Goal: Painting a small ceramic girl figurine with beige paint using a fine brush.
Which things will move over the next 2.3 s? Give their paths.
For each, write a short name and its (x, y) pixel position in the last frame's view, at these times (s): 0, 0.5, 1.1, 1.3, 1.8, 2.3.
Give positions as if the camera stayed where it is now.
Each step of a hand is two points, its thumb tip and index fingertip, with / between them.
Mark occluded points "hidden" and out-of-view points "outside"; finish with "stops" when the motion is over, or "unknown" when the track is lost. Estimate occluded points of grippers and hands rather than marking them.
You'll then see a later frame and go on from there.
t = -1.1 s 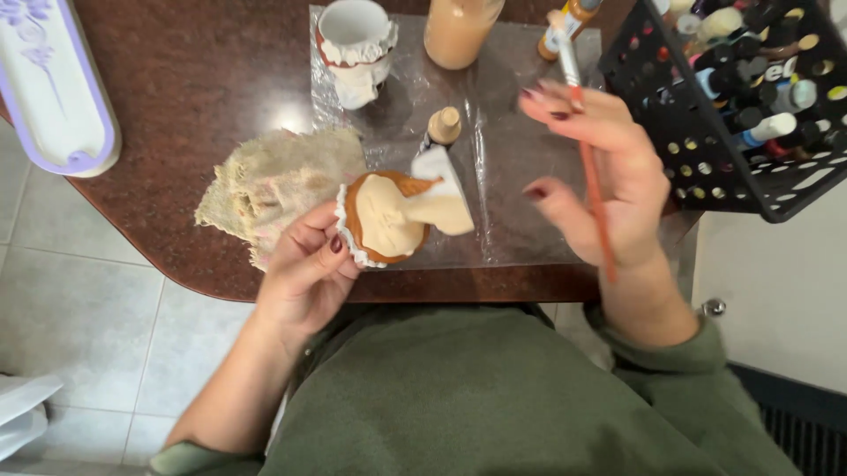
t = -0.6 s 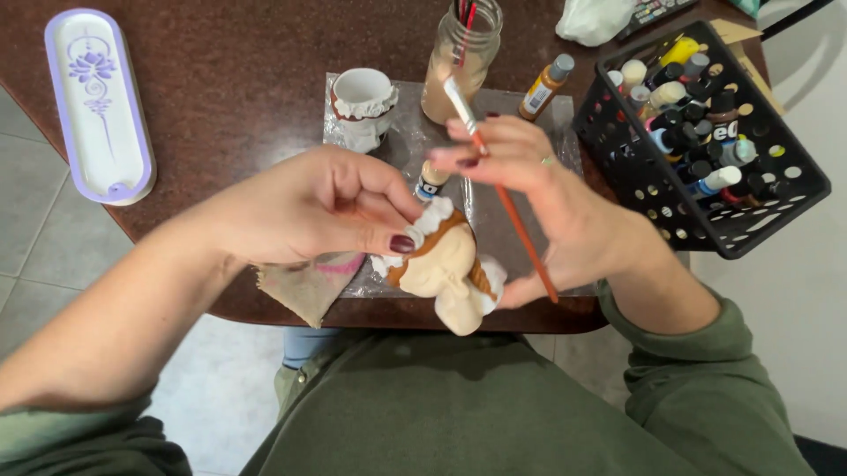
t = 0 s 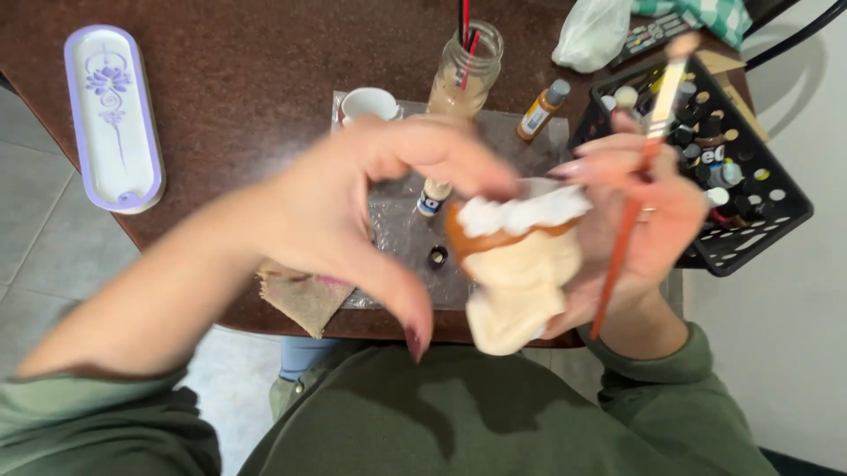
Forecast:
ceramic girl figurine with brown hair and beige face: (517, 264) (527, 239) (390, 219) (362, 231) (349, 233) (334, 239)
fine paintbrush with orange handle: (638, 189) (572, 194) (601, 250) (525, 252) (499, 248) (519, 240)
left hand: (420, 334)/(494, 199) (505, 300)/(515, 175) (399, 263)/(393, 198) (356, 277)/(367, 203) (351, 250)/(361, 210) (332, 277)/(340, 214)
right hand: (524, 303)/(616, 173) (549, 211)/(569, 157) (555, 247)/(555, 237) (490, 257)/(481, 255) (467, 257)/(458, 251) (482, 247)/(472, 247)

